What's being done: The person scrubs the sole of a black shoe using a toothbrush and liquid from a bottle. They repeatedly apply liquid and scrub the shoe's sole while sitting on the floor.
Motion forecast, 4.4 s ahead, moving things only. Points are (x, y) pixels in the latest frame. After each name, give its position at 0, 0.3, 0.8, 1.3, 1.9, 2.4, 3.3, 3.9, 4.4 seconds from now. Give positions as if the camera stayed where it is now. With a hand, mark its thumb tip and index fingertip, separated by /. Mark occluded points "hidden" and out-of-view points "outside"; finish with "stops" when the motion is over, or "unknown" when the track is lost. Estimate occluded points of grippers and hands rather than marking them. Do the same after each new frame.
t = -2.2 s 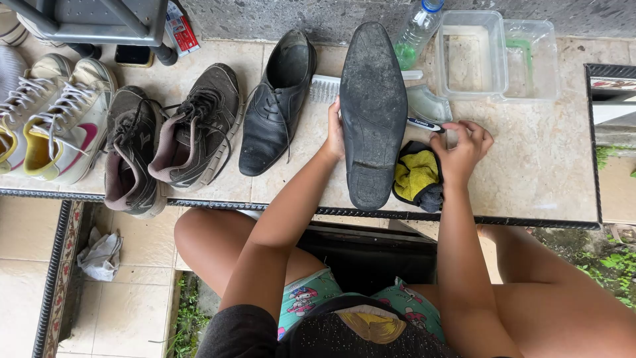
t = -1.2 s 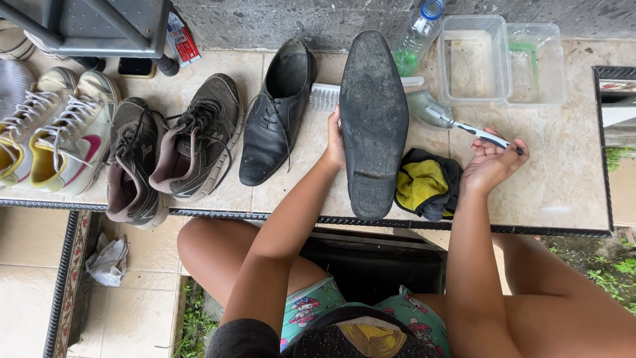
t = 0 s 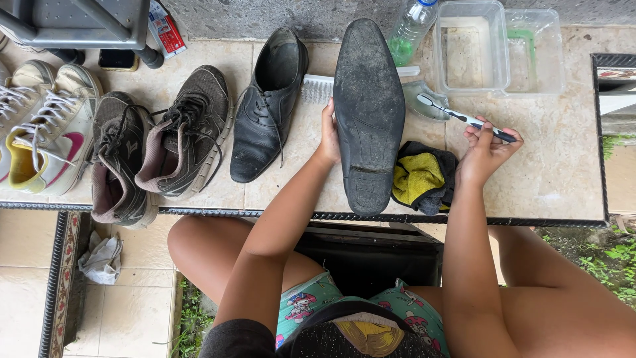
black leather dress shoe: (369, 114) (369, 114) (369, 113) (370, 116) (368, 118) (367, 117) (367, 116) (358, 202) (364, 254)
black and white toothbrush: (466, 119) (465, 119) (467, 119) (438, 159) (418, 172) (418, 163) (409, 161) (390, 239) (398, 292)
left hand: (331, 98)/(373, 100) (331, 98)/(373, 100) (330, 97)/(372, 97) (330, 96)/(373, 100) (328, 98)/(372, 99) (327, 98)/(372, 98) (327, 98)/(370, 99) (327, 179)/(360, 182) (333, 230)/(369, 235)
right hand: (489, 124)/(505, 127) (489, 122)/(504, 127) (494, 124)/(503, 126) (471, 140)/(479, 133) (443, 148)/(453, 144) (445, 147)/(454, 144) (436, 144)/(444, 143) (414, 219)/(418, 216) (423, 273)/(425, 269)

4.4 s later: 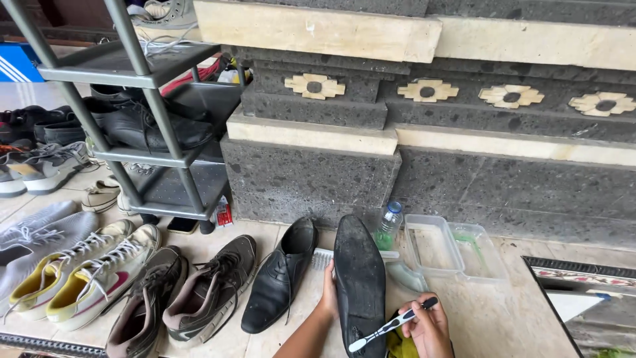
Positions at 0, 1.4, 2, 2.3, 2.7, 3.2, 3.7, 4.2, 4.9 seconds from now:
black leather dress shoe: (360, 283) (357, 143) stops
black and white toothbrush: (394, 324) (448, 162) (456, 168) (409, 187) (402, 185) stops
left hand: (329, 259)/(365, 264) (320, 126)/(362, 127) stops
right hand: (418, 306)/(420, 301) (470, 169)/(475, 175) (488, 173)/(497, 175) (436, 174)/(448, 169) (430, 172)/(440, 171) (429, 173)/(440, 171) (426, 172)/(435, 170) stops

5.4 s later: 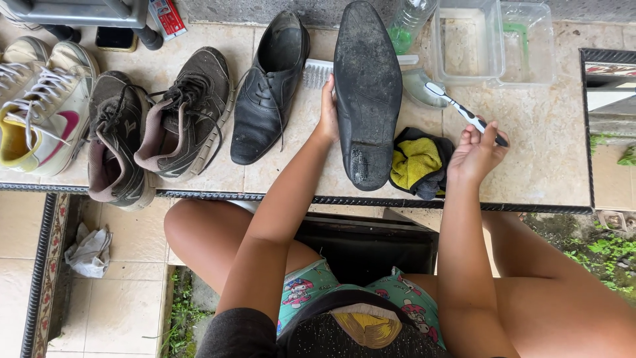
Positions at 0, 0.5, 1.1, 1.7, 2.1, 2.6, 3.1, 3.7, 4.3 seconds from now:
black and white toothbrush: (466, 114) (468, 115) (505, 91) (492, 89) (442, 115) (419, 139) (426, 136) (412, 144) (412, 153)
right hand: (497, 122)/(496, 129) (493, 120)/(503, 129) (524, 106)/(532, 102) (524, 98)/(520, 104) (484, 105)/(485, 106) (454, 122)/(455, 118) (460, 119)/(465, 110) (447, 126)/(452, 120) (440, 126)/(446, 127)

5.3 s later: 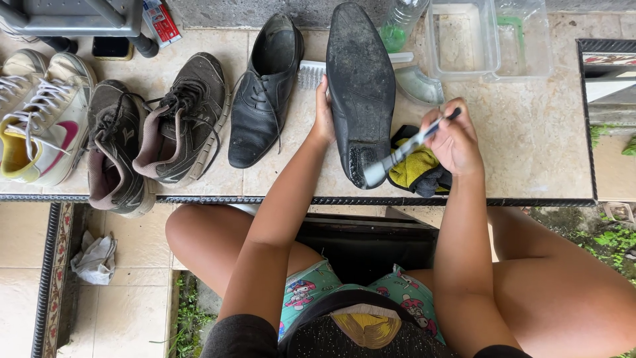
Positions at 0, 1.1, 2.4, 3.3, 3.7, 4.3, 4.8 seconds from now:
black leather dress shoe: (361, 94) (343, 89) (351, 87) (353, 89) (357, 91) stops
black and white toothbrush: (413, 144) (471, 133) stops
yellow and gray cloth: (418, 166) (418, 166) (365, 181) (372, 186) stops
plastic bottle of green liquid: (402, 22) (402, 22) (402, 22) (402, 22) (402, 22) outside (483, 114)
left hand: (322, 76)/(364, 79) (296, 73)/(348, 65) (306, 74)/(353, 67) (309, 69)/(359, 67) (314, 68)/(365, 69) (318, 65)/(369, 69) (320, 66)/(370, 68)
right hand: (442, 120)/(448, 117) (497, 123)/(539, 119) (388, 173)/(388, 147) (491, 126)/(495, 110) (432, 33)/outside outside (458, 113)/(457, 75)

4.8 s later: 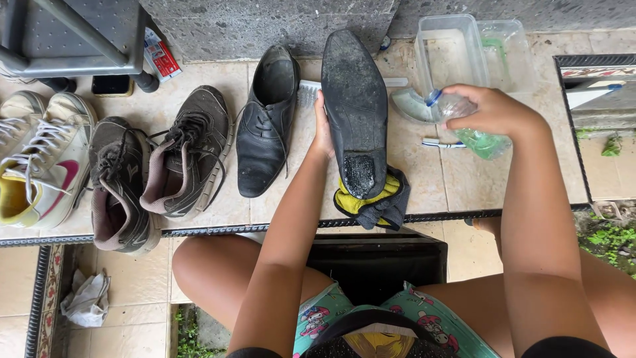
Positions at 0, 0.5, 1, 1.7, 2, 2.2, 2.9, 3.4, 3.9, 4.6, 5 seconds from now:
black and white toothbrush: (457, 145) (457, 145) (457, 145) (457, 145) (457, 145) (457, 145) (457, 145) (457, 145) (457, 145) (469, 142) (469, 127)
plastic bottle of green liquid: (470, 125) (475, 128) (478, 130) (479, 128) (479, 128) (479, 127) (454, 55) (411, 42) stops
right hand: (446, 127)/(442, 93) (453, 134)/(453, 98) (457, 135)/(454, 102) (457, 136)/(454, 103) (458, 135)/(455, 103) (458, 135)/(455, 102) (450, 67)/(481, 28) (400, 44)/(432, 6) (490, 73)/(492, 62) (482, 152)/(487, 145) (482, 139)/(485, 133)

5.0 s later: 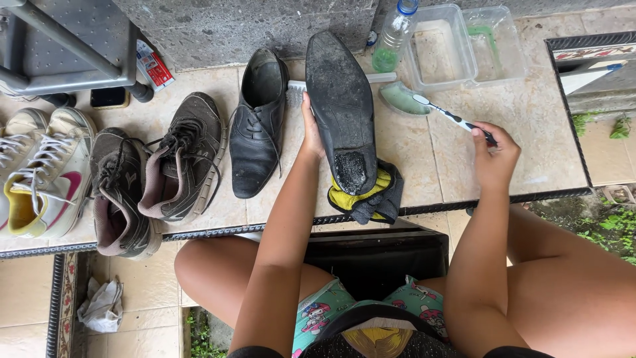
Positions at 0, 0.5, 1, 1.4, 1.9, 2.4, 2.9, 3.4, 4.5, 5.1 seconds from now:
black and white toothbrush: (454, 118) (438, 124) (452, 122) (448, 123) (451, 122) (445, 124) (446, 120) (436, 118) (431, 119) (439, 117)
right hand: (473, 129)/(476, 123) (460, 130)/(462, 126) (468, 129)/(472, 126) (466, 129)/(470, 126) (466, 131)/(471, 127) (463, 131)/(466, 129) (463, 129)/(466, 127) (451, 129)/(455, 126) (449, 133)/(448, 127) (458, 131)/(461, 123)

